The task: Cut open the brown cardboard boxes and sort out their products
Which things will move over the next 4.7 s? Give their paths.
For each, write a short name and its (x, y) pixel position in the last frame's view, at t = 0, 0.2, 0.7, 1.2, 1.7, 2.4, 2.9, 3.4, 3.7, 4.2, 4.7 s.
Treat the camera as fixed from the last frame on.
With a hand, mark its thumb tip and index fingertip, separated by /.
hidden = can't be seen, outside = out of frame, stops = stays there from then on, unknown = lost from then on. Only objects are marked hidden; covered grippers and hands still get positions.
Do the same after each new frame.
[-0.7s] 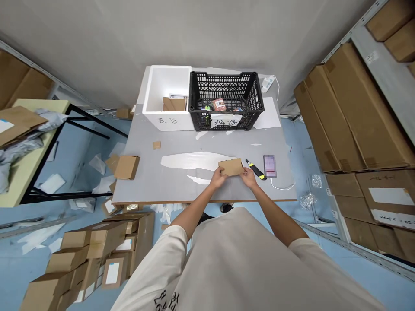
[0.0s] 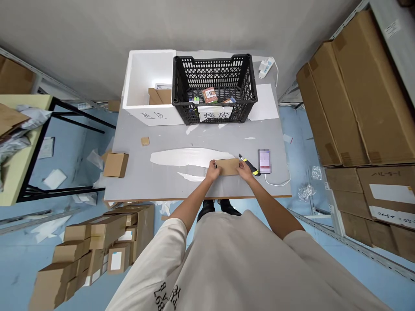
small brown cardboard box: (228, 167) (224, 166) (220, 166) (220, 165) (220, 168) (225, 162) (225, 164) (220, 164) (221, 163) (224, 163) (221, 166)
left hand: (221, 169)/(216, 161) (218, 167)/(212, 158) (209, 165)/(208, 163) (210, 163)/(211, 162) (211, 173)/(209, 168) (215, 163)/(213, 159) (213, 165)/(212, 161) (207, 165)/(206, 162) (207, 166)/(207, 160) (218, 166)/(220, 158) (213, 170)/(212, 167)
right hand: (236, 168)/(237, 161) (233, 166)/(235, 159) (230, 165)/(231, 162) (231, 163)/(230, 161) (231, 171)/(230, 167) (236, 161)/(237, 160) (238, 166)/(237, 161) (232, 170)/(232, 161) (230, 169)/(231, 160) (228, 169)/(232, 154) (230, 166)/(234, 158)

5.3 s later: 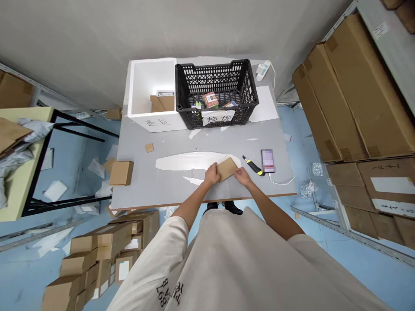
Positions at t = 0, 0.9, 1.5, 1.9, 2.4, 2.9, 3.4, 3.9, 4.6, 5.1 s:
small brown cardboard box: (226, 168) (224, 167) (215, 168) (214, 167) (213, 166) (213, 168) (212, 167) (211, 167) (205, 164) (207, 164)
left hand: (219, 174)/(217, 163) (216, 176)/(214, 170) (205, 175)/(204, 171) (204, 174)/(204, 170) (203, 170)/(201, 163) (204, 174)/(201, 168) (205, 186)/(204, 177) (207, 187)/(209, 169) (204, 184)/(205, 166) (201, 183)/(203, 167)
right hand: (234, 174)/(236, 171) (233, 176)/(232, 172) (223, 173)/(227, 170) (224, 171)/(226, 169) (223, 168)/(223, 162) (222, 161)/(223, 162) (221, 162)/(224, 152) (222, 168)/(218, 161) (211, 174)/(206, 174) (213, 173)/(210, 175)

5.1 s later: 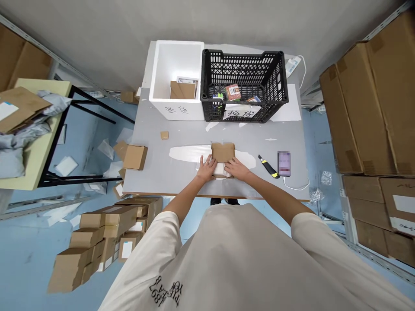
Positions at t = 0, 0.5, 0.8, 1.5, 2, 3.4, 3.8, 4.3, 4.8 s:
small brown cardboard box: (223, 159) (224, 159) (225, 158) (224, 157) (224, 157) (224, 158) (225, 157) (225, 157) (214, 154)
small clear product case: (228, 169) (258, 166) (257, 169) stops
white wrapping sheet: (228, 169) (258, 166) (257, 169) stops
white wrapped packet: (219, 168) (219, 168) (219, 168) (221, 166) (220, 166) (270, 164) stops
left hand: (214, 177)/(219, 161) (216, 177)/(220, 161) (218, 177)/(221, 160) (217, 176)/(218, 163) (216, 177)/(216, 166) (218, 176)/(219, 167) (218, 176)/(220, 167) (211, 164)/(211, 163) (203, 167)/(205, 165)
right hand: (229, 169)/(226, 170) (261, 168)/(264, 168) (261, 172)/(264, 172) (225, 170)/(226, 167) (224, 167)/(227, 164) (276, 166)/(278, 162) (274, 165)/(274, 161) (241, 168)/(239, 165) (227, 167)/(225, 161)

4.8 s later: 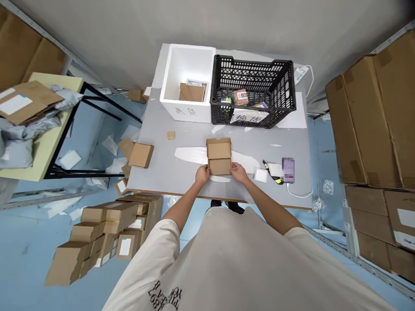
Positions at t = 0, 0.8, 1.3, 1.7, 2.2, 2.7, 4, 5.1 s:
small brown cardboard box: (219, 156) (194, 150) stops
small clear product case: (261, 175) (261, 175) (261, 175) (259, 174) (244, 172) (241, 170) (236, 168) (236, 169)
white wrapping sheet: (261, 175) (261, 175) (261, 175) (259, 174) (244, 172) (241, 170) (235, 168) (235, 165)
left hand: (208, 169)/(210, 167) (198, 169)/(198, 165) (247, 178)/(250, 174) (256, 181)/(257, 173) (243, 178)/(241, 169) (239, 171)/(239, 170) (228, 175)/(229, 172) (232, 178)/(235, 175)
right hand: (232, 170)/(230, 164) (221, 166)/(220, 161) (265, 181)/(265, 176) (264, 182)/(264, 176) (253, 177)/(252, 173) (247, 172)/(246, 165) (244, 172)/(240, 166) (240, 172)/(241, 170)

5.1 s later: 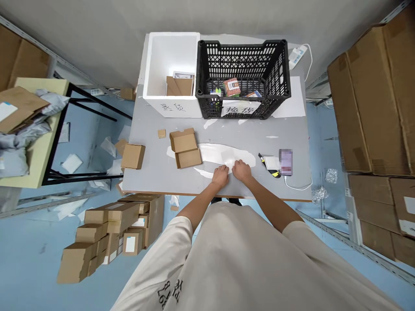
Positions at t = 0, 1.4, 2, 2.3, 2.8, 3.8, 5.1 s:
white wrapping sheet: (229, 161) (223, 168) (230, 167) (228, 168) (228, 173) (228, 176) (228, 170)
left hand: (226, 175)/(228, 172) (216, 172)/(218, 175) (226, 167)/(229, 160) (225, 163)/(224, 164) (222, 175)/(223, 161) (221, 177)/(224, 162) (233, 171)/(232, 161)
right hand: (234, 168)/(235, 165) (239, 170)/(238, 161) (237, 169)/(236, 159) (236, 167)/(238, 165) (238, 169)/(239, 165) (236, 172)/(238, 160) (244, 174)/(242, 161)

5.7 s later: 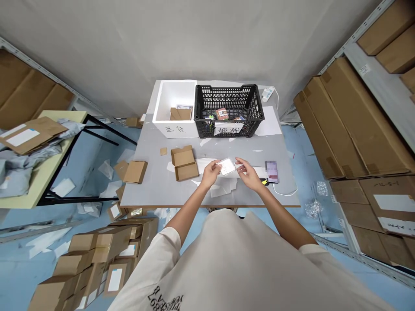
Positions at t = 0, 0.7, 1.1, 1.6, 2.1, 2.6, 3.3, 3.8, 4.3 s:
small clear product case: (226, 166) (230, 168) (232, 165) (228, 163) (220, 154) (208, 152) (191, 136) (179, 109) (179, 109)
left hand: (222, 165)/(222, 162) (225, 168)/(224, 164) (235, 170)/(232, 163) (228, 164)/(230, 165) (223, 159)/(223, 155) (192, 146)/(195, 147) (174, 132)/(173, 130) (195, 147)/(195, 145) (222, 182)/(221, 170)
right hand: (239, 170)/(235, 159) (235, 167)/(235, 171) (238, 163)/(237, 164) (241, 167)/(241, 165) (225, 163)/(224, 160) (200, 147)/(203, 147) (184, 127)/(186, 127) (208, 144)/(209, 143) (231, 179)/(229, 169)

